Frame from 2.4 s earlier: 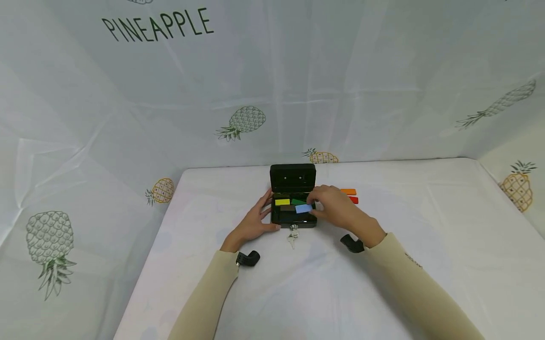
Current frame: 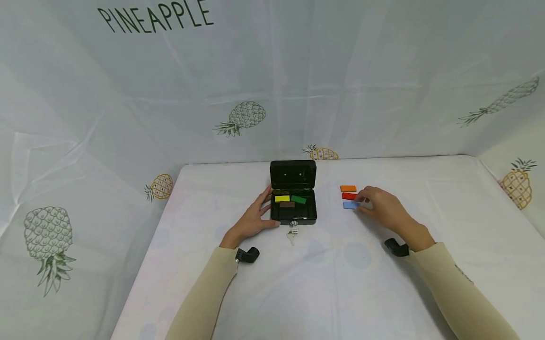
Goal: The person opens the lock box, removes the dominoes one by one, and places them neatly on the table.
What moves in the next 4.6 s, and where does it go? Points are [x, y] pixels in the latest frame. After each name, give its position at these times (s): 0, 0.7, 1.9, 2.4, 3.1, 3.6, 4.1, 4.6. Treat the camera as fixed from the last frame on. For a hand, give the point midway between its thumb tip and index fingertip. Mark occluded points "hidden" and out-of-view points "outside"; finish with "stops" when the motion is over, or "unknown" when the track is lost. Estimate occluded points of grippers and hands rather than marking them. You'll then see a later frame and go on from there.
green domino: [299, 199] [299, 199] [297, 199] [297, 199] [298, 202] [307, 199] [337, 200] [368, 201]
right hand: [361, 209] [325, 205] [301, 203] [302, 204] [302, 204] [314, 202] [346, 204] [377, 208]

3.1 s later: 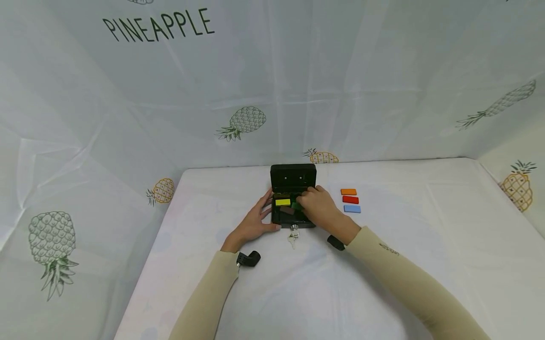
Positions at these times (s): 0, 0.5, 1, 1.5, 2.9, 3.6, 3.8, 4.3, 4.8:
green domino: [298, 205] [307, 202] [337, 203] [368, 204] [371, 193] stops
right hand: [303, 208] [314, 205] [346, 207] [377, 210] [380, 197] [371, 197] [361, 200] [325, 209] [296, 214]

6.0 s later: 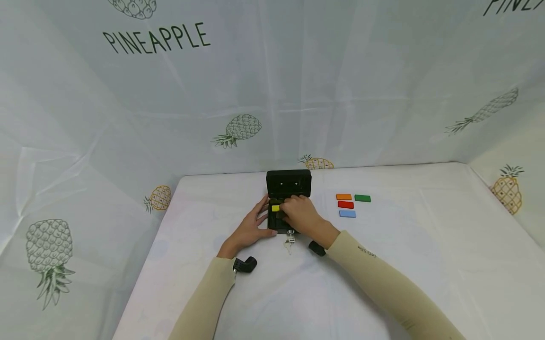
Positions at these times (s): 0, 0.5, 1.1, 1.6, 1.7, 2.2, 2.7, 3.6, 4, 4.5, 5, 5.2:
brown domino: [283, 215] [289, 213] [310, 211] [331, 205] [335, 204] [348, 206] [355, 208] [363, 206] stops
right hand: [283, 216] [291, 215] [316, 214] [340, 209] [343, 209] [355, 211] [362, 212] [372, 211] stops

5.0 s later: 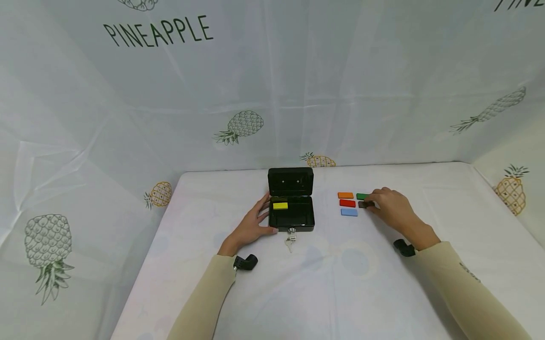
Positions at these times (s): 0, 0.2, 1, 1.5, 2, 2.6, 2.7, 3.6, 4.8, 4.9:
yellow domino: [280, 206] [280, 206] [280, 206] [280, 206] [280, 206] [278, 206] [278, 205] [281, 209] [315, 207] [320, 205]
right hand: [373, 208] [373, 208] [352, 207] [321, 208] [295, 210] [285, 210] [285, 210] [285, 211] [323, 211] [329, 210]

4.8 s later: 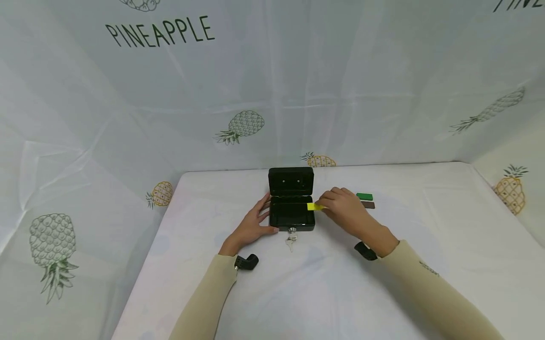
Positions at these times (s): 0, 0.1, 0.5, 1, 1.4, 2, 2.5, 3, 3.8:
yellow domino: [315, 207] [321, 205] [341, 203] [354, 205] [365, 208] [377, 212] [369, 214] stops
right hand: [323, 210] [329, 209] [350, 209] [364, 211] [375, 214] [387, 217] [380, 219] [377, 217] [386, 219]

